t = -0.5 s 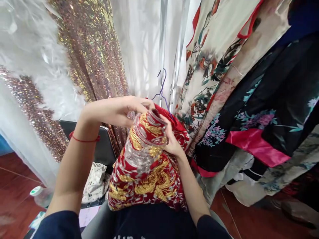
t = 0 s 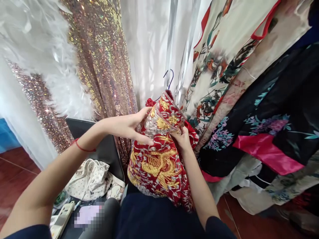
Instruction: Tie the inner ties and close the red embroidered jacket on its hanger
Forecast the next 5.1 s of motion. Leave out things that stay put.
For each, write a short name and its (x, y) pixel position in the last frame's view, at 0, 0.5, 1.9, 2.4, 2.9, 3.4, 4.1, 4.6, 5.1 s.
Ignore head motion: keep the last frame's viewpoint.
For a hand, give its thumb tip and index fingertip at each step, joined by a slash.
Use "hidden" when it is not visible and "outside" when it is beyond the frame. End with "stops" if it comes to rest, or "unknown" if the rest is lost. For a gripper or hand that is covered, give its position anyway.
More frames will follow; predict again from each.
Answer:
red jacket with gold embroidery: (160, 156) (140, 139) (95, 135) stops
red embroidered skirt with drawstrings: (189, 135) (189, 135) (164, 138) (172, 132) (173, 130) (174, 129) (171, 132) (175, 129) (174, 129)
left hand: (151, 138)/(157, 121) (120, 113)/(119, 113) (150, 99)/(152, 95) (149, 110)/(150, 113) (150, 114)/(153, 114) (150, 115)/(154, 113) (150, 119)/(153, 113) (152, 121)/(154, 113) (146, 127)/(153, 113)
right hand: (168, 131)/(169, 124) (147, 119)/(143, 111) (159, 125)/(158, 123) (157, 122)/(158, 127) (157, 126)/(158, 119) (161, 124)/(160, 125) (219, 120)/(213, 126) (155, 125)/(157, 129) (159, 122)/(161, 130)

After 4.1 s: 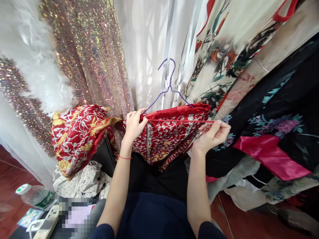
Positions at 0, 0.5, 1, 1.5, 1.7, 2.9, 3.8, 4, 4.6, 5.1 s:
left hand: (145, 118)/(148, 111) (147, 119)/(149, 111) (140, 126)/(148, 111) (136, 126)/(148, 111) (141, 124)/(147, 111) (148, 112)/(147, 115) (136, 115)/(139, 112) (136, 118)/(139, 111) (133, 109)/(134, 114) (126, 115)/(127, 117)
right hand: (221, 121)/(214, 127) (149, 125)/(151, 129) (154, 122)/(156, 130) (174, 123)/(178, 133) (158, 130)/(160, 135) (147, 139)/(146, 145) (186, 117)/(189, 115) (188, 119)/(190, 117) (191, 121)/(192, 119) (192, 122)/(192, 120)

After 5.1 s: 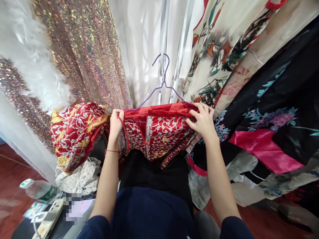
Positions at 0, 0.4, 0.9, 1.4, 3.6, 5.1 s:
red embroidered skirt with drawstrings: (159, 133) (158, 132) (161, 136) (162, 150) (91, 100) (85, 142)
left hand: (122, 113)/(123, 114) (124, 115)/(122, 115) (131, 124)/(132, 120) (129, 163)/(135, 141) unknown
right hand: (187, 118)/(188, 116) (189, 116)/(188, 115) (193, 125)/(194, 125) (186, 132)/(187, 133) (125, 96)/(119, 84) (53, 124)/(57, 121)

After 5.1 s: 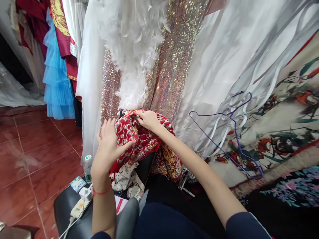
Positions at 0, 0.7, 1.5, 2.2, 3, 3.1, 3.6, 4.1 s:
red embroidered skirt with drawstrings: (150, 139) (173, 128) (198, 163) (208, 166) (215, 173) (219, 174) (222, 175) (223, 169)
left hand: (134, 139)/(115, 120) (130, 127)/(134, 123) (209, 119)/(206, 120) (208, 131)/(206, 130) (192, 142)/(195, 137) (198, 143)/(204, 133) (224, 151)/(215, 148) (232, 153)/(229, 149)
right hand: (136, 117)/(135, 115) (214, 102)/(206, 99) (206, 165)/(197, 157) (215, 187)/(207, 176) (263, 186)/(260, 187) (267, 184)/(265, 186) (278, 182)/(270, 183) (263, 152)/(261, 155)

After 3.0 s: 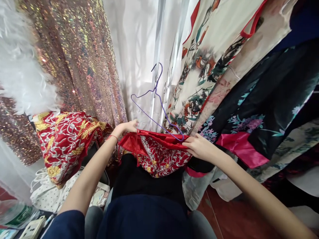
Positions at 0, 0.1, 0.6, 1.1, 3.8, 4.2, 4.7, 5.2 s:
red embroidered skirt with drawstrings: (157, 151) (159, 152) (159, 152) (156, 148) (145, 137) (144, 136) (146, 137) (153, 136)
left hand: (137, 131)/(140, 124) (140, 130)/(145, 118) (158, 130)/(154, 129) (162, 130)/(161, 127) unknown
right hand: (185, 148)/(184, 149) (187, 145)/(187, 147) (190, 142)/(187, 145) (177, 122)/(177, 126) (164, 115)/(167, 120) (168, 115)/(165, 114) (169, 115)/(163, 116) (176, 115)/(171, 110)

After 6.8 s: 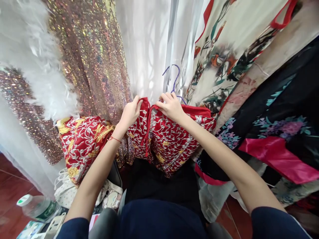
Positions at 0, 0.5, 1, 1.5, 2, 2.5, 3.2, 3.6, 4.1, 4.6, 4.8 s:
red embroidered skirt with drawstrings: (167, 138) (168, 138) (169, 142) (171, 138) (168, 138) (168, 138) (166, 135) (162, 130) (169, 123) (170, 125) (170, 127)
left hand: (141, 101)/(143, 104) (151, 112)/(151, 113) (151, 106)/(151, 112) (148, 110)/(155, 109) (160, 112)/(158, 109) unknown
right hand: (157, 103)/(155, 106) (155, 104)/(154, 105) (158, 123)/(155, 126) (160, 110)/(161, 114) (139, 90)/(143, 95) (141, 93)/(141, 88) (198, 114)/(202, 117) (199, 106)/(201, 110) (209, 102)/(215, 108) (208, 108)/(218, 116) (223, 115)/(217, 122)

